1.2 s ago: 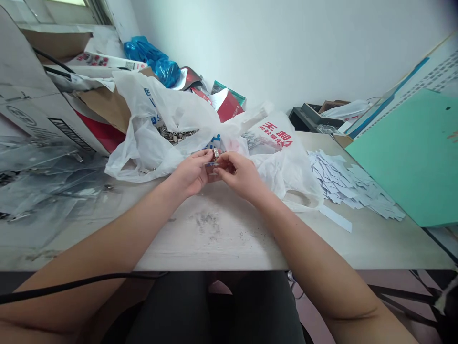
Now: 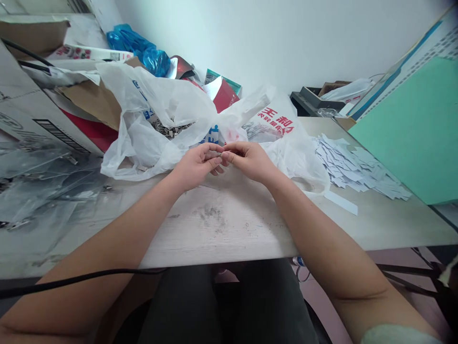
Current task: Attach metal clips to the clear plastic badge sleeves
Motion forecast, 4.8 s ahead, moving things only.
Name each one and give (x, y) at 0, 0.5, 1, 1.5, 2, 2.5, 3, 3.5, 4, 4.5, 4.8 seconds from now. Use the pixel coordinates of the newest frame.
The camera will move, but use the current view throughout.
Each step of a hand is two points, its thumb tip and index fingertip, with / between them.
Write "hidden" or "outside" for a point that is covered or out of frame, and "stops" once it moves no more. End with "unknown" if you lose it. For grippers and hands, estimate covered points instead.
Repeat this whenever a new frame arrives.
clear plastic badge sleeve: (216, 170) (210, 155) (211, 149) (206, 149) stops
metal badge clip: (220, 154) (225, 153) (223, 156) (220, 155) (228, 161) (229, 160) (224, 150) (222, 148) (218, 151) stops
left hand: (228, 160)/(224, 156) (215, 149)/(206, 141) (220, 152)/(210, 139) (218, 149)/(204, 136) (219, 148)/(206, 137) (220, 150)/(207, 138) (210, 143)/(197, 133) (211, 145)/(202, 137) (212, 145)/(203, 136) (214, 145)/(205, 136) (216, 146)/(205, 138)
right hand: (220, 155)/(222, 156) (222, 150)/(228, 159) (220, 155)/(226, 165) (218, 153)/(224, 163) (219, 142)/(222, 153) (222, 137)/(223, 150) (220, 150)/(229, 160) (221, 151)/(225, 151) (216, 155)/(219, 153) stops

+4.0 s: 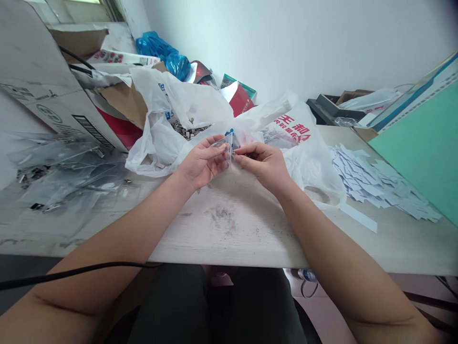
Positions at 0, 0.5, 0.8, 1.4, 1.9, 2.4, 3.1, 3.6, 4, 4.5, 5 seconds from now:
clear plastic badge sleeve: (223, 152) (222, 152) (224, 152) (230, 153) (225, 149) (225, 150) (225, 148) (228, 148) (241, 149) (229, 152) (224, 156)
metal badge clip: (235, 153) (234, 152) (234, 152) (242, 159) (236, 155) (236, 156) (236, 156) (239, 153) hidden hidden hidden
left hand: (229, 147)/(221, 138) (231, 147)/(222, 138) (233, 149)/(222, 140) (239, 155)/(225, 141) (234, 150)/(219, 136) (232, 151)/(220, 137) (233, 147)/(218, 136) (235, 150)/(221, 137) (195, 136)/(193, 135) (193, 143)/(189, 137) (190, 139)/(189, 137)
right hand: (233, 157)/(235, 156) (233, 156)/(236, 155) (232, 155)/(237, 154) (217, 171)/(237, 145) (231, 158)/(234, 142) (232, 161)/(238, 146) (232, 161)/(235, 145) (235, 157)/(236, 146) (248, 149)/(256, 141) (239, 154)/(245, 145) (233, 161)/(235, 151)

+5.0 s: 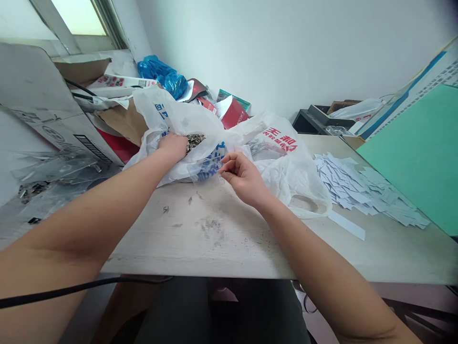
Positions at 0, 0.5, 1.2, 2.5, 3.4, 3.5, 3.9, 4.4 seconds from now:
clear plastic badge sleeve: (213, 169) (220, 169) (176, 202) hidden hidden hidden (151, 207) (151, 207)
clear plastic badge sleeve: hidden hidden hidden (289, 139) (237, 163) (229, 168) (225, 166) (222, 167)
metal badge clip: hidden hidden hidden (226, 160) (229, 162) (232, 160) (249, 150) (237, 166)
left hand: (185, 152)/(185, 149) (185, 151)/(185, 148) (190, 136)/(190, 136) (226, 168)/(225, 156) (233, 170)/(235, 158) (233, 170)/(235, 158) (227, 161)/(223, 154) (224, 161)/(221, 155)
right hand: (221, 174)/(223, 164) (232, 174)/(237, 166) (183, 200)/(185, 189) (297, 133)/(288, 125) (234, 160)/(240, 146) (233, 156)/(235, 154) (255, 135)/(252, 145) (233, 151)/(239, 155)

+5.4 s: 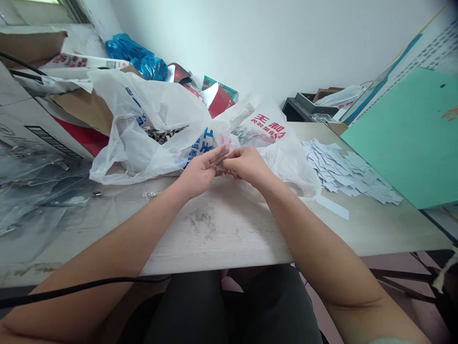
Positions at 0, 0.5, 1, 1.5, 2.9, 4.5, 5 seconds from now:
clear plastic badge sleeve: (221, 161) (224, 161) (219, 156) (212, 158) (219, 161) (191, 154) (23, 163)
metal badge clip: (221, 164) (224, 165) (212, 161) (217, 154) (220, 156) (195, 141) outside
left hand: (221, 173)/(230, 148) (226, 172)/(232, 150) (221, 167)/(224, 148) (216, 154)/(213, 147) (217, 160)/(225, 151) (203, 134)/(200, 145) (30, 141)/(22, 150)
right hand: (228, 171)/(230, 169) (223, 166)/(230, 162) (207, 161)/(222, 152) (211, 159)/(218, 156) (208, 159)/(218, 156) (253, 149)/(259, 148) (254, 150)/(260, 147)

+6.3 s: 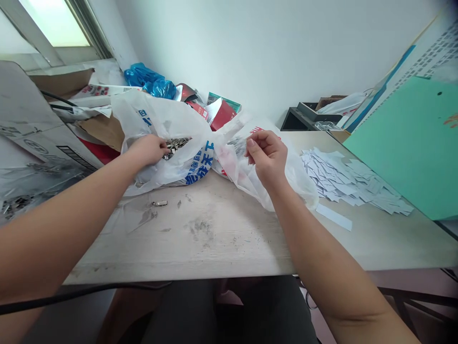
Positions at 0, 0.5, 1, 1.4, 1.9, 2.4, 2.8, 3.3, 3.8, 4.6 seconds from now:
clear plastic badge sleeve: (241, 149) (239, 150) (219, 159) (217, 182) (217, 183) (221, 183) (222, 183) (218, 186) (218, 185) (206, 187)
metal badge clip: hidden (172, 149) (178, 142) (212, 162) (216, 158) (221, 162) (220, 160) (211, 163) (217, 162) (220, 168)
left hand: (170, 153)/(163, 154) (170, 159)/(167, 159) (179, 125)/(174, 137) (218, 155)/(210, 162) (220, 162)/(219, 158) (224, 168)/(222, 161) (223, 167)/(217, 159) (215, 153)/(205, 161) (220, 157)/(215, 161) (216, 165)/(219, 159)
right hand: (244, 135)/(251, 144) (243, 139)/(246, 145) (221, 157)/(224, 159) (217, 168)/(216, 169) (219, 168)/(224, 167) (221, 165)/(228, 162) (220, 164)/(218, 159) (214, 168)/(211, 165) (219, 166)/(218, 163) (217, 167)/(224, 170)

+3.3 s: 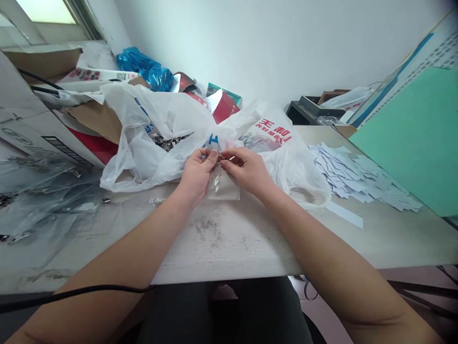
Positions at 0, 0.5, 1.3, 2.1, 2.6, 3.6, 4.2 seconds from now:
clear plastic badge sleeve: (224, 183) (225, 180) (211, 183) (222, 161) (222, 166) (226, 161) (224, 161)
metal badge clip: (217, 158) (224, 157) (227, 163) (232, 161) (223, 162) (226, 164) (223, 158)
left hand: (222, 146)/(210, 155) (229, 151)/(222, 155) (222, 159)/(224, 153) (223, 148)/(217, 151) (223, 161)/(224, 156) (230, 168)/(223, 140) (226, 162)/(225, 146)
right hand: (220, 162)/(217, 160) (225, 161)/(224, 157) (225, 161)/(231, 164) (234, 153)/(235, 156) (224, 161)/(227, 165) (227, 138)/(237, 151) (220, 156)/(237, 151)

